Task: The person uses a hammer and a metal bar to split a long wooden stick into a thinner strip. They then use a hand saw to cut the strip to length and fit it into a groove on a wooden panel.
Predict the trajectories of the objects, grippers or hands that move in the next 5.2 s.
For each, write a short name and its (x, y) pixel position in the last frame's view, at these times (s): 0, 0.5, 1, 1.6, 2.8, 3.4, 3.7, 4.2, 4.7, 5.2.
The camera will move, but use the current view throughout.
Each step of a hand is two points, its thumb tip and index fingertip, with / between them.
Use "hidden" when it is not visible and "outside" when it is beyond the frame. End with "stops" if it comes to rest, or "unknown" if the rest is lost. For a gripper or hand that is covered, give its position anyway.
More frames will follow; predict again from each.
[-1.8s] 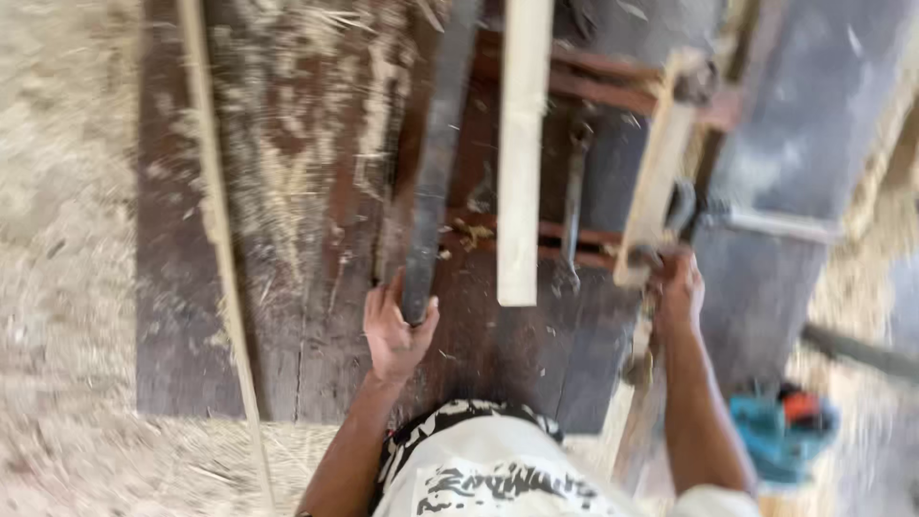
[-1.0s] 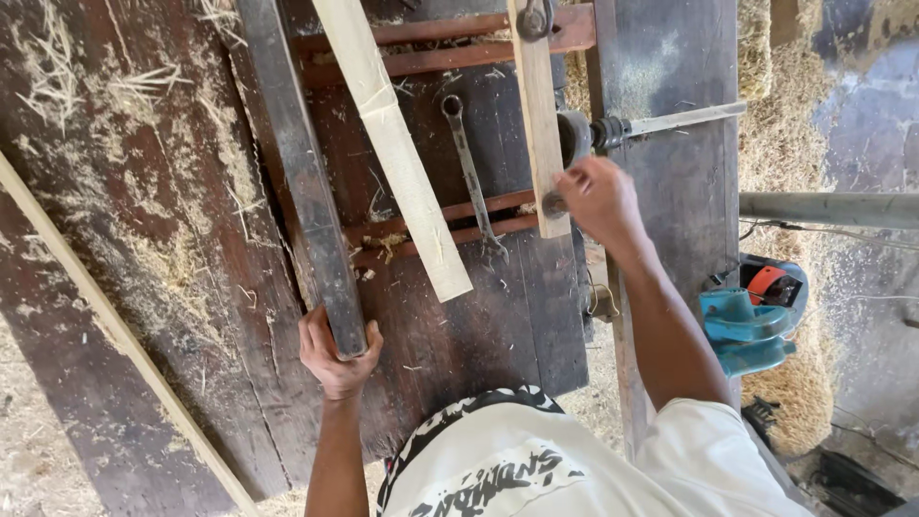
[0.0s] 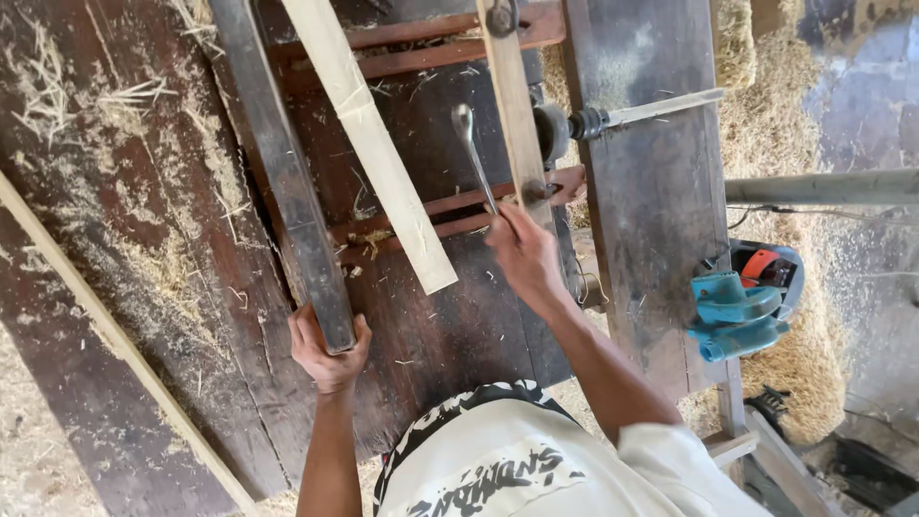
metal combination wrench: (481, 175) (531, 267) (492, 249) (527, 264) (433, 160) stops
black claw hammer: hidden hidden hidden hidden hidden outside (706, 254) (710, 298) (659, 231) (649, 261)
dark wooden guide fence: (280, 151) (277, 154) (282, 157) (282, 159) (290, 149) (277, 165) (279, 188) (285, 172) (275, 175) (297, 178)
right hand: (500, 228)/(495, 218) (528, 277)/(521, 282) (483, 253)/(475, 255) (526, 278)/(515, 281) outside outside (840, 210)/(792, 206) (743, 235)/(709, 243) (666, 167)/(649, 194) (640, 191)/(633, 218)

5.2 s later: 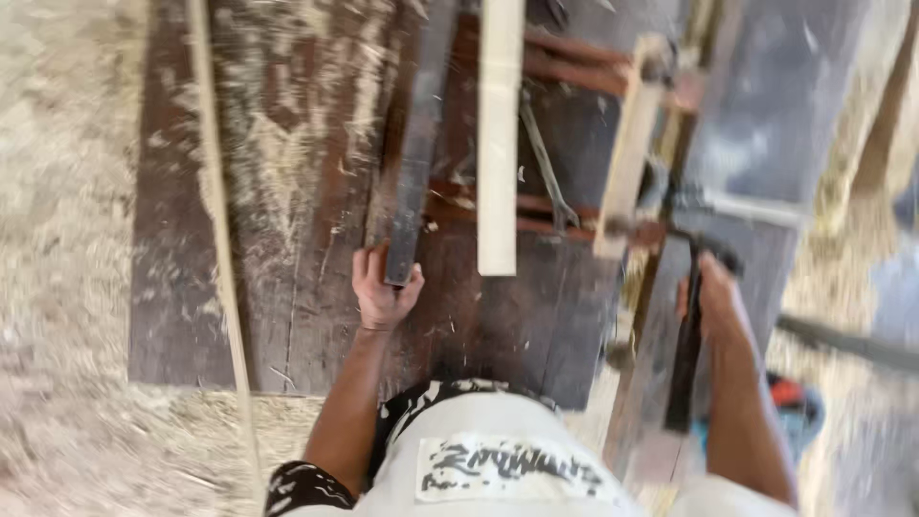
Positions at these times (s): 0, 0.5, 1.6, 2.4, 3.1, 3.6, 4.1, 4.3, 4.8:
black claw hammer: (692, 323) (706, 181) (743, 303) (671, 336) (650, 344) (541, 293) (427, 171) (405, 179) (421, 195)
dark wooden guide fence: (421, 122) (406, 90) (391, 103) (396, 119) (414, 122) (418, 105) (424, 64) (428, 62) (419, 56)
left hand: (412, 270)/(388, 246) (414, 262)/(385, 236) (413, 268)/(378, 234) (409, 267)/(379, 232) (413, 263)/(380, 228) (415, 291)/(374, 245) (420, 236)/(391, 225) (423, 234)/(389, 222) (426, 218)/(388, 211)
right hand: (708, 255)/(691, 278) (747, 118)/(730, 137) (778, 237)/(757, 252) (702, 277)/(684, 290) (644, 308)/(633, 264) (525, 304)/(503, 270) (371, 163)/(404, 171) (325, 178)/(353, 171) (352, 195)/(391, 190)

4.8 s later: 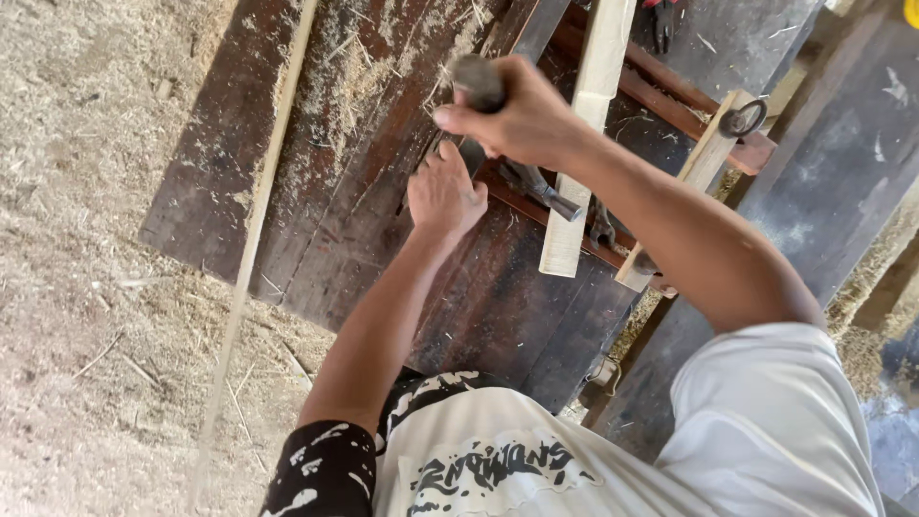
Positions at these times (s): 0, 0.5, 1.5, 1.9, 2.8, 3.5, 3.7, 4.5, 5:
black claw hammer: (503, 144) (487, 150) (534, 146) (504, 125) (396, 48) (755, 225) (754, 342) (594, 425) (512, 406)
wide pale bamboo piece: (595, 89) (595, 89) (595, 89) (580, 171) (612, 113) (612, 113) (602, 124) (576, 236) (576, 236)
dark wooden guide fence: (531, 36) (498, 56) (493, 123) (487, 120) (525, 74) (522, 91) (488, 136) stops
left hand: (478, 183)/(446, 161) (481, 177)/(457, 153) (483, 151)/(462, 146) (574, 265)/(540, 265) (490, 169)/(466, 140) (500, 173)/(498, 144) (548, 264)/(564, 240) (544, 315)/(550, 330) (537, 305)/(538, 307)
right hand: (443, 115)/(477, 129) (471, 158)/(484, 161) (504, 35)/(515, 68) unknown

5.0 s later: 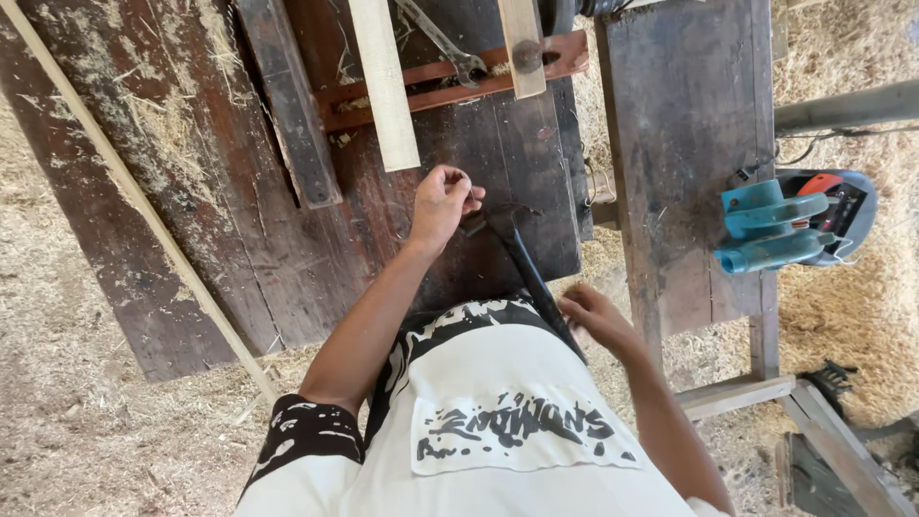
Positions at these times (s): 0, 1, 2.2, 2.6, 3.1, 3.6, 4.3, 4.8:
black claw hammer: (531, 280) (566, 329) (529, 257) (530, 254) (534, 259) (535, 261) (585, 253) (644, 140)
dark wooden guide fence: (280, 65) (280, 65) (280, 65) (280, 65) (280, 65) (280, 65) (280, 65) (259, 44)
small metal nail: hidden hidden (470, 200) (474, 196) (476, 201) (479, 205) (429, 225) hidden
left hand: (467, 180)/(471, 182) (472, 187)/(470, 179) (468, 198)/(459, 197) (470, 198)/(461, 194) (471, 199)/(462, 196) (469, 200)/(459, 195) (416, 240)/(420, 231) (343, 190)/(299, 183)
right hand: (561, 304)/(567, 304) (555, 323)/(559, 326) (521, 256)/(536, 255) (522, 254)/(537, 255) (525, 261)/(539, 263) (525, 261)/(539, 262) (588, 219)/(580, 229) (639, 101)/(627, 91)

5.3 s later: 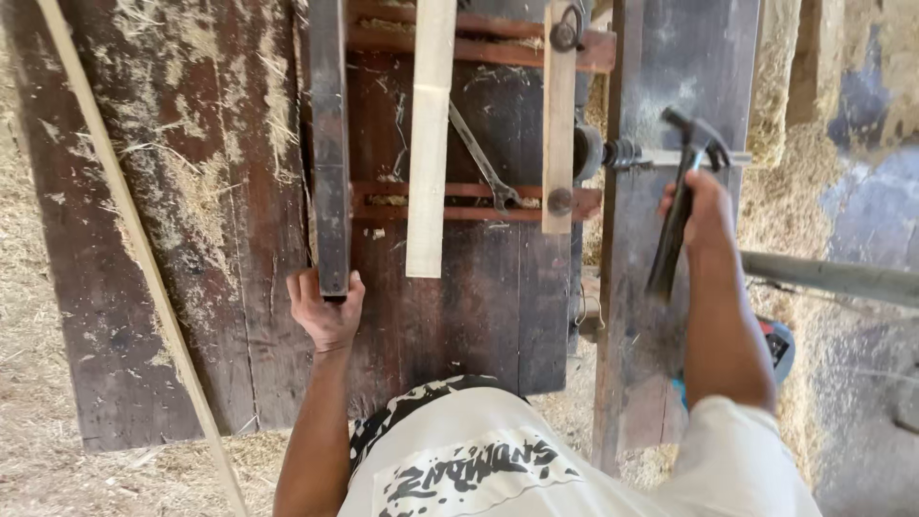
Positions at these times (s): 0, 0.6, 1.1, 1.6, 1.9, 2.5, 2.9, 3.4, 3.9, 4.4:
black claw hammer: (679, 204) (623, 123) (610, 104) (667, 103) (664, 100) (612, 122) (601, 125) (581, 128) (621, 136) (597, 118)
dark wooden guide fence: (329, 122) (289, 113) (295, 99) (321, 118) (316, 101) (304, 114) (301, 108) (314, 117) (326, 112) (322, 121)
left hand: (353, 274)/(324, 270) (346, 278)/(322, 271) (358, 281)/(327, 275) (355, 282)/(328, 275) (357, 278)/(327, 270) (356, 279)/(328, 274) (350, 284)/(324, 275) (359, 290)/(332, 284) (363, 297)/(329, 281) (355, 288)/(329, 278)
right hand: (686, 174)/(681, 177) (662, 73)/(659, 84) (665, 57)/(660, 67) (704, 70)/(701, 83) (692, 79)/(688, 93) (663, 88)/(666, 98) (672, 79)/(664, 88) (646, 72)/(639, 82) (677, 82)/(668, 102) (666, 80)/(663, 91)

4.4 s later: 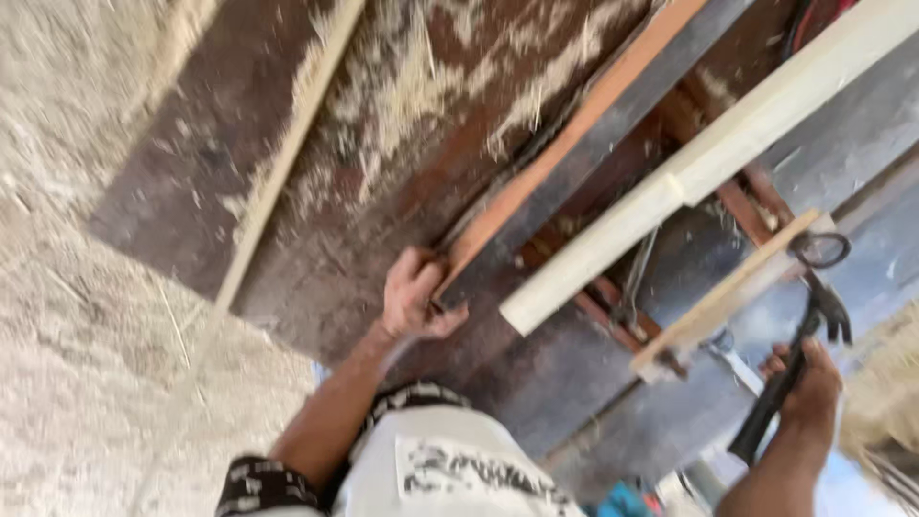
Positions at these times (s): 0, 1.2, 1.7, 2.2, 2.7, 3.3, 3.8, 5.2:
black claw hammer: (785, 371) (766, 378) (604, 514) outside outside outside outside outside
long thin wooden strip: (258, 223) (258, 223) (258, 223) (240, 278) (233, 286) (355, 367) (417, 289) (489, 176)
dark wooden guide fence: (589, 151) (593, 143) (574, 161) stops
left hand: (468, 303)/(448, 268) (461, 298)/(445, 271) (417, 310)/(413, 273) (239, 308)/(211, 313) (205, 340)/(199, 352) (237, 447)/(232, 450) (277, 420)/(271, 445) (443, 327)/(401, 307)
right hand: (809, 345)/(797, 347) (796, 350)/(787, 357) (652, 413)/(655, 412) (612, 394)/(614, 395) (564, 379)/(581, 366) (556, 286)/(532, 249) (548, 165)/(571, 157) (651, 440)/(674, 431)

